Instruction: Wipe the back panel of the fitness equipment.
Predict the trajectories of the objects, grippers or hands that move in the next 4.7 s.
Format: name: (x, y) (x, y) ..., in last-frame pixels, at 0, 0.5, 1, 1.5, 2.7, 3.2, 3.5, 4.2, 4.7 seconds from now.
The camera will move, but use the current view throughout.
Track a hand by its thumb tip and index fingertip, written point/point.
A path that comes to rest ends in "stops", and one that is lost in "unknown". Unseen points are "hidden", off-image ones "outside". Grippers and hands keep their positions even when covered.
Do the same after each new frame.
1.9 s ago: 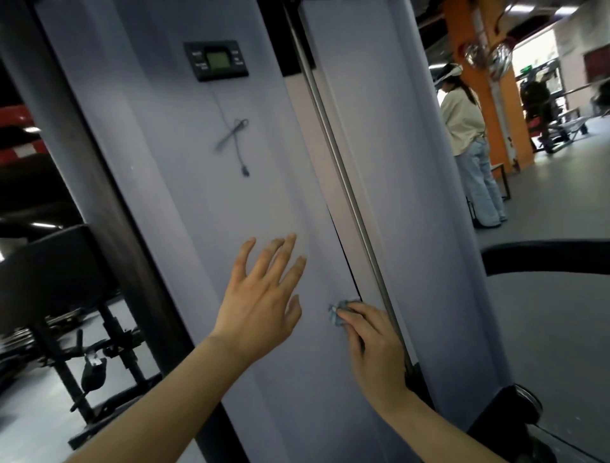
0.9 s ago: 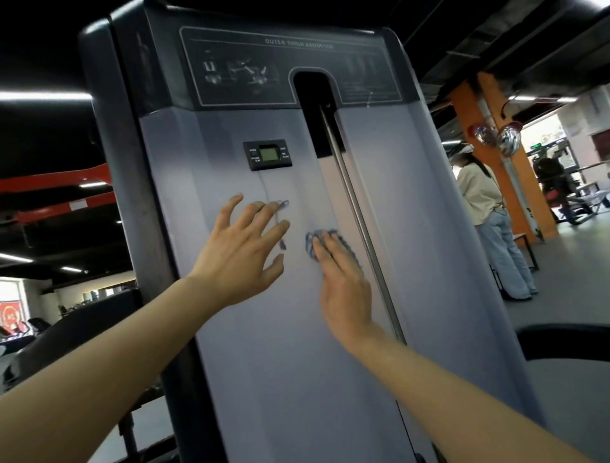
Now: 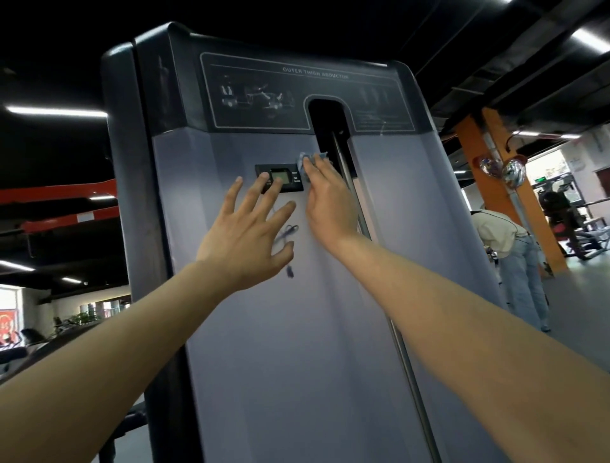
small blue cloth: (308, 161) (309, 164) (249, 142) (296, 143) (321, 222) (345, 284) (354, 319) outside outside
left hand: (295, 238)/(291, 199) (291, 232)/(281, 195) (238, 217)/(229, 183) (250, 216)/(236, 188) (293, 255)/(290, 209) (316, 330)/(316, 277) (328, 376)/(330, 319) outside/(374, 442) outside
right hand: (314, 185)/(310, 156) (317, 187)/(309, 160) (262, 167)/(242, 139) (310, 172)/(288, 139) (330, 254)/(318, 214) (357, 319)/(345, 279) (366, 352)/(356, 312) outside outside

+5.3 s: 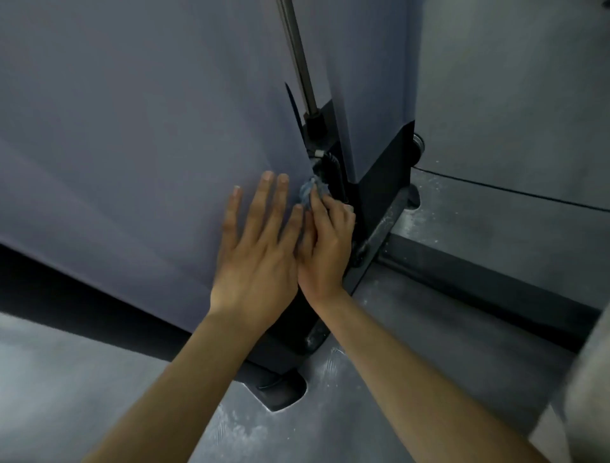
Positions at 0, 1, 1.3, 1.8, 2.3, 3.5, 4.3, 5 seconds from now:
small blue cloth: (312, 191) (346, 265) (333, 253) (339, 267) (344, 275) (337, 287) (327, 290) (319, 286)
left hand: (292, 242)/(294, 195) (299, 259)/(312, 219) (302, 264)/(311, 227) (299, 273)/(311, 236) (299, 275)/(307, 239) (286, 283)/(298, 247) (275, 285)/(292, 251) (259, 298)/(286, 264)
right hand: (309, 212)/(316, 188) (345, 276)/(349, 261) (333, 266)/(336, 252) (343, 270)/(346, 264) (345, 281)/(347, 273) (336, 291)/(339, 282) (329, 290)/(331, 284) (320, 289)/(320, 283)

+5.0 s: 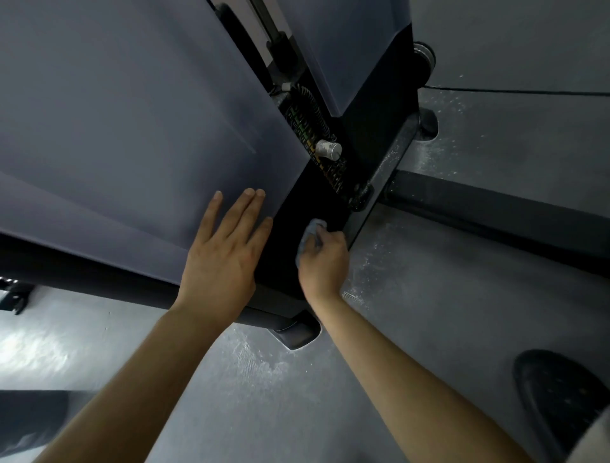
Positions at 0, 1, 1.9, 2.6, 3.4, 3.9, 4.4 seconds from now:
small blue cloth: (313, 233) (302, 242) (316, 270) (320, 261) (307, 275) (275, 272) (264, 275)
left hand: (237, 249)/(260, 213) (237, 251)/(252, 223) (247, 250)/(250, 225) (229, 270)/(232, 238) (220, 277)/(227, 240) (227, 282)/(229, 243) (241, 289)/(236, 251)
right hand: (313, 236)/(314, 230) (302, 248)/(304, 234) (318, 272)/(321, 263) (318, 266)/(319, 256) (304, 287)/(304, 272) (283, 292)/(277, 269) (269, 291)/(268, 271)

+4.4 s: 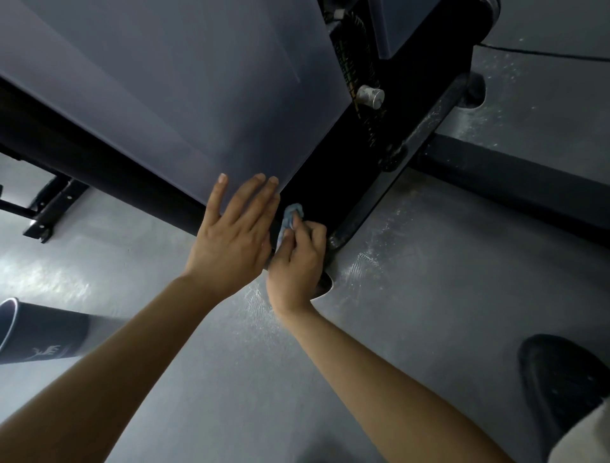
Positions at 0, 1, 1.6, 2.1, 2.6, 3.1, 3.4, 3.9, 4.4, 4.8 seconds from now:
small blue cloth: (290, 217) (318, 251) (284, 250) (274, 242) (271, 236) (292, 252) (315, 261) (344, 223) (346, 232) (377, 182)
left hand: (269, 224)/(267, 186) (258, 223)/(268, 190) (223, 238)/(228, 207) (231, 244)/(235, 213) (231, 253)/(234, 220) (250, 259)/(256, 226) (277, 260)/(289, 227) (305, 266)/(312, 233) (324, 266)/(323, 230) (341, 259)/(338, 223)
right hand: (293, 233)/(293, 213) (322, 261)/(318, 250) (294, 250)/(290, 247) (290, 243)/(279, 238) (286, 235)/(276, 229) (306, 251)/(297, 247) (327, 264)/(318, 261) (353, 233)/(347, 223) (364, 245)/(349, 233) (382, 209)/(377, 190)

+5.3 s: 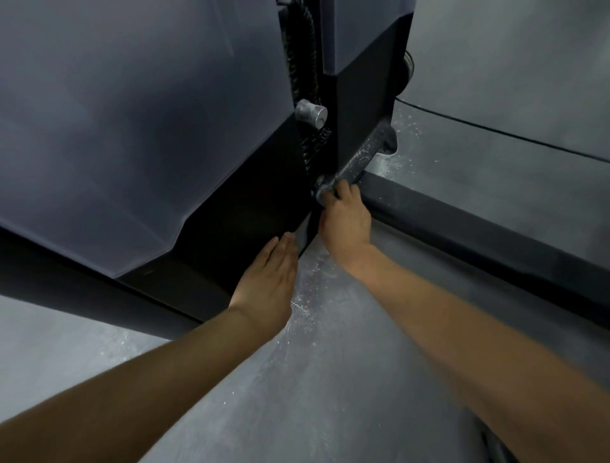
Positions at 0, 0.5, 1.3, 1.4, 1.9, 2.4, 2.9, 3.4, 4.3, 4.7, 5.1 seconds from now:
small blue cloth: (325, 192) (327, 187) (331, 179) (331, 180) (327, 192) (336, 195) (332, 197) (337, 184) (375, 85) hidden hidden
left hand: (288, 283)/(294, 238) (314, 272)/(310, 222) (319, 272)/(311, 221) (319, 272)/(312, 220) (317, 268)/(312, 219) (314, 278)/(312, 227) (323, 278)/(314, 225) (328, 267)/(317, 223) (375, 51)/(377, 52) unknown
right hand: (334, 217)/(327, 204) (325, 196)/(322, 190) (349, 203)/(338, 179) (346, 209)/(336, 185) (339, 217)/(328, 195) (343, 221)/(334, 195) (343, 227)/(334, 198) (352, 217)/(342, 189) (380, 76)/(357, 65) unknown

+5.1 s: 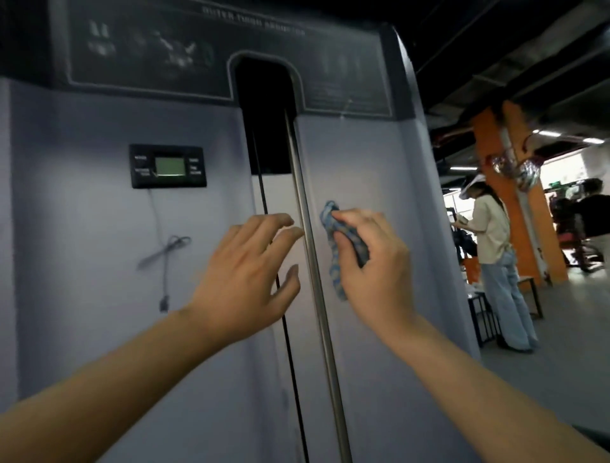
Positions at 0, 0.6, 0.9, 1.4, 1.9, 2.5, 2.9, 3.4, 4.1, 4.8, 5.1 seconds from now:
small blue cloth: (340, 239) (302, 135) (307, 142) (314, 201) (320, 217) (329, 231) (332, 258) (350, 370) outside outside outside
left hand: (294, 267)/(295, 234) (300, 208)/(292, 172) (298, 200)/(287, 184) (292, 224)/(287, 203) (289, 225)/(288, 198) (293, 243)/(305, 197) (294, 279)/(316, 235) (305, 340)/(331, 293) (327, 443)/(349, 380) outside outside
right hand: (343, 235)/(339, 216) (317, 145)/(307, 133) (317, 149)/(311, 141) (329, 215)/(319, 194) (334, 231)/(326, 209) (343, 241)/(333, 229) (345, 262)/(336, 256) (364, 376)/(352, 367) outside outside outside

